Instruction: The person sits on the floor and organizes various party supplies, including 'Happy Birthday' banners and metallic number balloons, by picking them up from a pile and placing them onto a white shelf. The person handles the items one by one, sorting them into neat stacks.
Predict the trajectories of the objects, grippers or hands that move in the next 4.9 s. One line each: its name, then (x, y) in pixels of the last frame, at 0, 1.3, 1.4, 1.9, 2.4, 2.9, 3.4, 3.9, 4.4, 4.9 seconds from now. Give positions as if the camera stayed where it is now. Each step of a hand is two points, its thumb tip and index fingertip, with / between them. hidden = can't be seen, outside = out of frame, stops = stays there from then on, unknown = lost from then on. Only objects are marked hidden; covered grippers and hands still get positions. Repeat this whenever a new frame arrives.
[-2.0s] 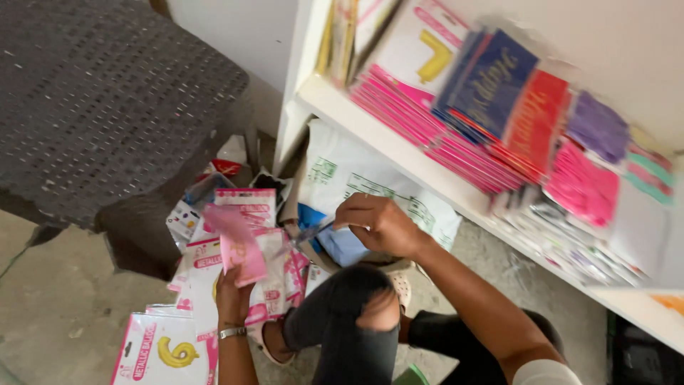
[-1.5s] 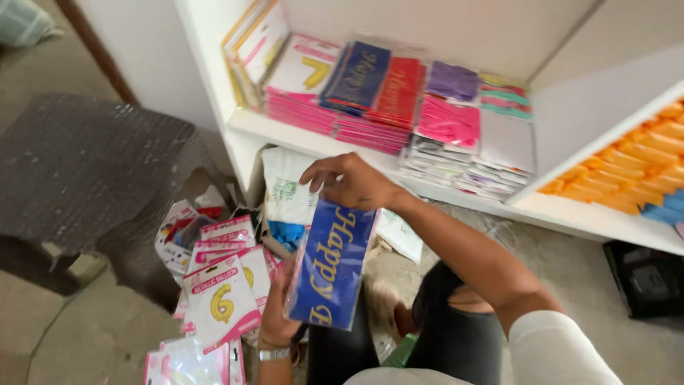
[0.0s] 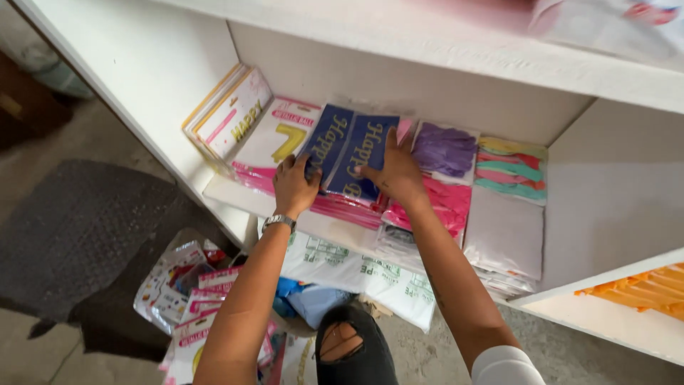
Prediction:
pink banner packet: (404, 134) hidden hidden hidden (388, 149) (388, 149) (388, 149) (388, 149) (388, 149) (372, 149)
stack of blue and red banner packets: (331, 144) (331, 144) (331, 144) (331, 144) (331, 144) (331, 144) (331, 144) (331, 144) (331, 144) (306, 145)
gold number 6 balloon packet: (198, 351) (198, 351) (198, 351) (219, 345) (256, 269) (258, 279) (247, 266) (203, 272) (192, 279) (208, 273)
gold number 9 balloon packet: hidden hidden hidden hidden (254, 328) (184, 268) (192, 265) (146, 274) (154, 237) hidden
left hand: (319, 171)/(306, 153) (195, 280)/(189, 273) (198, 284)/(193, 277) (182, 286)/(173, 278) (217, 281)/(228, 276) (161, 276)/(173, 269) (180, 279)/(208, 264) (214, 322)/(208, 308) (197, 327)/(191, 309) (214, 318)/(211, 302)
right hand: (359, 171)/(397, 130) (220, 359)/(246, 333) (218, 349)/(247, 325) (232, 334)/(240, 326) (289, 274)/(287, 285) (286, 303)/(285, 302) (282, 293)/(277, 289) (246, 308)/(250, 289) (296, 196)/(298, 168) (299, 191)/(283, 184)

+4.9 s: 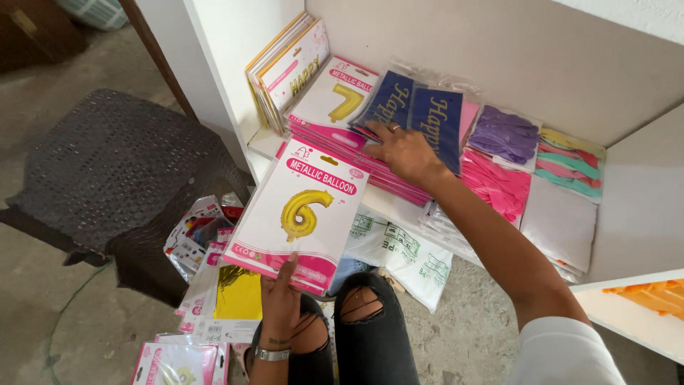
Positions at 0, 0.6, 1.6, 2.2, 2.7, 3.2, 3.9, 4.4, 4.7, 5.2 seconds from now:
blue Happy Birthday banner packet: (435, 126) (438, 121) (442, 112) (425, 159) (542, 174) (569, 189) hidden hidden hidden hidden
pink banner packet: (468, 120) (471, 121) (480, 115) (463, 143) (583, 167) (607, 180) hidden hidden hidden hidden
stack of blue and red banner packets: (389, 107) (398, 104) (401, 96) (357, 153) (484, 142) (504, 161) hidden hidden hidden hidden
gold number 6 balloon packet: (302, 214) (320, 212) (408, 148) stops
gold number 9 balloon packet with foil back: (237, 296) (237, 296) (237, 296) (237, 296) hidden hidden (257, 314) (251, 291) (274, 279) (270, 279)
gold number 5 balloon packet with foil back: hidden hidden hidden hidden hidden hidden hidden (221, 303) (222, 308) (229, 277)
left hand: (291, 260)/(285, 245) (305, 253)/(299, 237) (409, 156)/(408, 149) (379, 161)/(397, 144) (467, 167)/(499, 184) (309, 193)/(335, 189) (222, 352)/(213, 360) (240, 332)/(237, 326) (236, 333)/(231, 323) (210, 317)/(204, 326)
right hand: (385, 151)/(369, 142) (413, 156)/(383, 137) (425, 139)/(397, 117) (413, 208)/(391, 194) (523, 202)/(502, 176) (509, 233)/(498, 224) (279, 337)/(270, 330) (254, 302)/(254, 299) (281, 289)/(281, 277) (281, 277)/(277, 273)

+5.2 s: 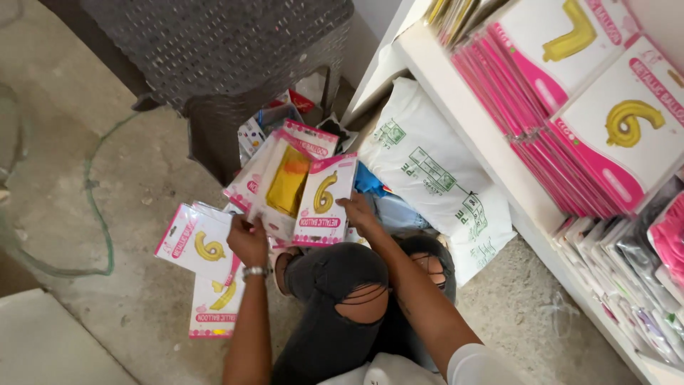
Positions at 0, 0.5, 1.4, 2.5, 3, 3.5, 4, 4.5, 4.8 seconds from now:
gold number 9 balloon packet with foil back: (325, 197) (350, 100) (437, 160) hidden hidden hidden hidden hidden hidden
gold number 5 balloon packet with foil back: (286, 182) (336, 166) (394, 211) (531, 22) stops
gold number 4 balloon packet: hidden (288, 217) (288, 217) (288, 217) (269, 191) (263, 182) (233, 175) (364, 151) (426, 168)
gold number 4 balloon packet with dotted border: hidden hidden hidden hidden hidden hidden (274, 189) (273, 158) (307, 125)
left hand: (259, 217)/(252, 224) (356, 241)/(360, 235) (356, 236)/(332, 201) (463, 88)/(461, 58) (246, 215)/(247, 213) (233, 199)/(227, 199) (252, 210)/(265, 205) (256, 199)/(264, 196) (290, 176)/(298, 181)
right hand: (340, 200)/(335, 193) (357, 188)/(355, 171) (407, 246)/(434, 209) (533, 111)/(555, 75) (332, 207)/(325, 199) (299, 210)/(302, 206) (304, 193)/(303, 199) (398, 178)/(387, 174) (424, 206)/(428, 179)

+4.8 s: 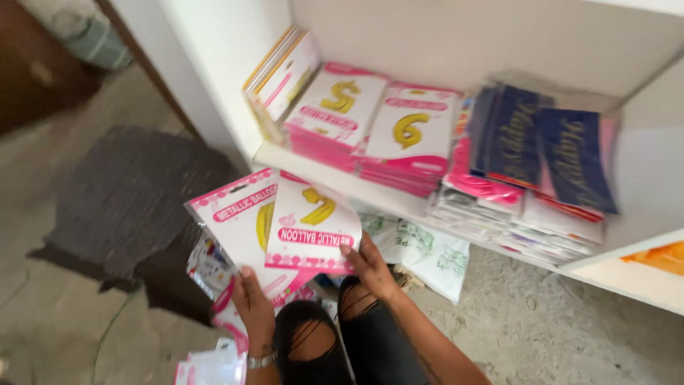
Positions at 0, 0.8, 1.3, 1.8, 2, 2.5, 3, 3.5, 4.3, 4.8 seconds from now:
gold number 4 balloon packet: (315, 219) (332, 221) (411, 119) (408, 132) stops
gold number 4 balloon packet with dotted border: (246, 230) (310, 144) (401, 165) hidden hidden hidden hidden hidden hidden hidden
bunch of gold number 3 balloon packets: (264, 263) (264, 263) (264, 263) (264, 263) (264, 263) (264, 263) (243, 286) (237, 284) (239, 281) (247, 278)
left hand: (246, 271)/(258, 273) (287, 253)/(294, 248) (375, 165)/(353, 136) (368, 168)/(359, 160) (358, 193)/(346, 186) (261, 315)/(255, 313) (255, 310)/(231, 307) (263, 317)/(237, 316) (241, 328)/(229, 336) (246, 306)/(226, 324)
right hand: (345, 246)/(345, 226) (390, 244)/(387, 228) (416, 186)/(445, 151) (408, 191)/(412, 170) (392, 211)/(393, 196) (290, 284)/(284, 277) (293, 310)/(291, 304) (287, 310)/(288, 300) stops

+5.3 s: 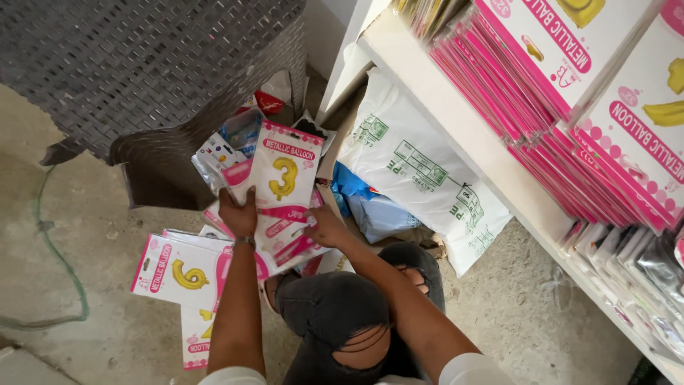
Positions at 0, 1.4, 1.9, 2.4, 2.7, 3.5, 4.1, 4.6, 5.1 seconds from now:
bunch of gold number 3 balloon packets: (283, 176) (396, 282) (560, 159) (599, 12) (574, 43) stops
gold number 6 balloon packet: hidden hidden hidden hidden hidden (234, 235) (299, 222) (307, 232) (375, 183)
pink and white number balloon packet: hidden hidden hidden hidden hidden (281, 225) (261, 239) (255, 246) (285, 143)
left hand: (253, 188)/(237, 191) (261, 216)/(268, 214) (443, 176)/(428, 127) (473, 36)/(452, 16) (466, 68)/(447, 36) (224, 256)/(213, 260) (255, 260)/(240, 268) (216, 256)/(224, 249) (297, 202)/(301, 176)
right hand: (306, 229)/(305, 212) (412, 212)/(414, 184) (544, 146)/(580, 116) (504, 113)/(533, 74) (517, 125)/(535, 84) (295, 245)/(297, 235) (318, 217)/(319, 212) (323, 203)/(324, 193) (418, 159)/(414, 146)

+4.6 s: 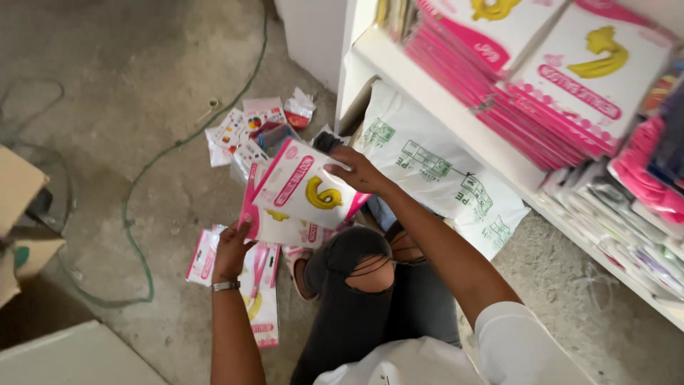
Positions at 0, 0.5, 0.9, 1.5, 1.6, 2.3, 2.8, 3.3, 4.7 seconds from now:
gold number 6 balloon packet: (315, 190) (352, 125) (505, 98) (596, 56) (602, 53) (575, 76) stops
pink and white number balloon packet: (280, 217) (283, 98) (453, 31) hidden hidden hidden hidden hidden hidden
gold number 5 balloon packet: hidden (317, 209) (317, 209) (317, 209) (317, 209) (317, 209) (317, 209) (297, 212) (356, 158)
left hand: (249, 223)/(256, 219) (295, 143)/(300, 129) (427, 110)/(414, 77) (491, 91)/(480, 67) (490, 86)/(465, 57) (502, 90)/(481, 57) (288, 220)/(288, 217) (279, 238)/(267, 243) (272, 213)/(280, 212)
right hand: (327, 166)/(329, 161) (384, 106)/(382, 100) (518, 132)/(607, 81) (535, 114)/(552, 85) (538, 112)/(555, 85) (480, 130)/(498, 96) (327, 192)/(322, 185) (331, 233)/(330, 226) (391, 152)/(384, 150)

